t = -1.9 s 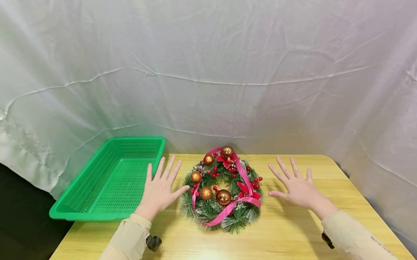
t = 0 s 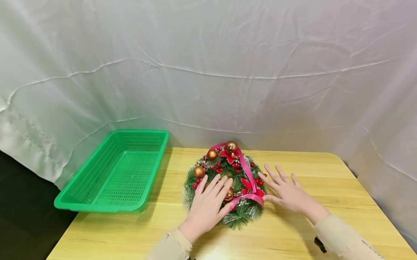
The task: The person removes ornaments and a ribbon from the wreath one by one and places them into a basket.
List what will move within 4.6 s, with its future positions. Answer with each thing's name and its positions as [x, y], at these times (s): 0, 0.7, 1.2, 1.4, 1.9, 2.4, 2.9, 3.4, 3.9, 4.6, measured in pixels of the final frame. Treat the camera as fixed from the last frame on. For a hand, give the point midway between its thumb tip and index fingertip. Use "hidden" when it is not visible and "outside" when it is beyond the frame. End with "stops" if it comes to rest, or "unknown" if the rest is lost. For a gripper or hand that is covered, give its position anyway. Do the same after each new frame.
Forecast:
large shiny bronze ball ornament: [229, 194] [229, 193] [228, 191] [227, 189] [211, 177] [187, 174] [172, 173] [153, 173] [134, 172] [128, 178]
left hand: [234, 190] [233, 191] [232, 189] [232, 187] [216, 175] [192, 171] [176, 170] [158, 171] [138, 171] [132, 177]

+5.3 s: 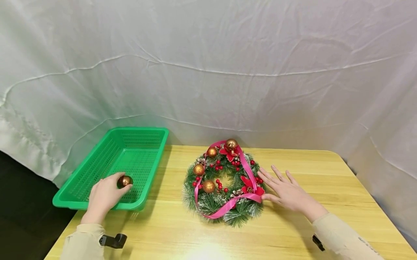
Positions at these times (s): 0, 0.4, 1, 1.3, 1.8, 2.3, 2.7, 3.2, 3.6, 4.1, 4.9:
large shiny bronze ball ornament: [125, 182] [138, 188] stops
glittery gold ball ornament: [208, 186] [208, 186] [208, 186] [208, 186] [208, 186] [209, 187] [209, 186] [207, 183] [196, 178] [187, 179] [182, 176]
left hand: [130, 180] [130, 177] [166, 171] [189, 175] [210, 183] [213, 184] [213, 184] [211, 181] [200, 176] [190, 177] [185, 175]

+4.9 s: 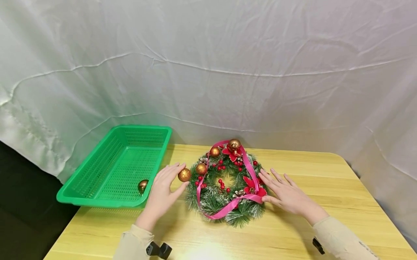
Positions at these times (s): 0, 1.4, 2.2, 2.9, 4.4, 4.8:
glittery gold ball ornament: [184, 175] [143, 169] [130, 174] [130, 181] [100, 188] [100, 188]
left hand: [188, 174] [147, 167] [134, 174] [135, 180] [193, 163] [203, 164]

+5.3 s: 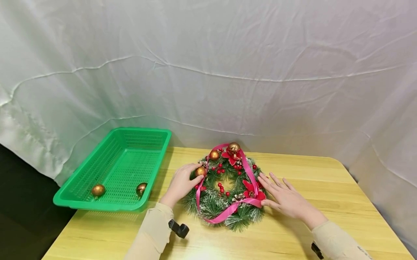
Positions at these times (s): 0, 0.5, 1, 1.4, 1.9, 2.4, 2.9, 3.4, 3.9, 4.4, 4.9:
glittery gold ball ornament: [201, 171] [197, 169] [189, 170] [186, 170] [172, 168] [125, 171] [105, 180] [108, 173] [117, 182] [118, 200] [118, 200]
left hand: [204, 169] [201, 167] [193, 167] [189, 167] [175, 165] [129, 168] [109, 176] [112, 170] [122, 180] [124, 180] [132, 169]

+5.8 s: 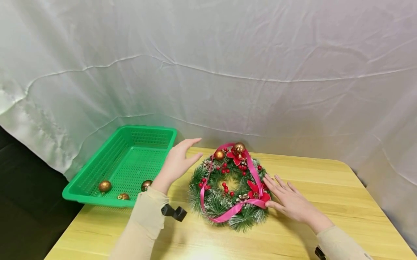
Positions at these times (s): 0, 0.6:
left hand: [203, 146] [227, 147]

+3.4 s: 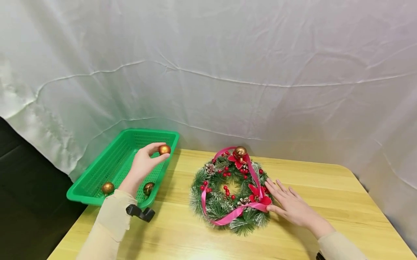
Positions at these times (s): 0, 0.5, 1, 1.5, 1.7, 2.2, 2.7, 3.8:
satin copper ball ornament: hidden [146, 150] [137, 165] [133, 172] [132, 172] [158, 171] stops

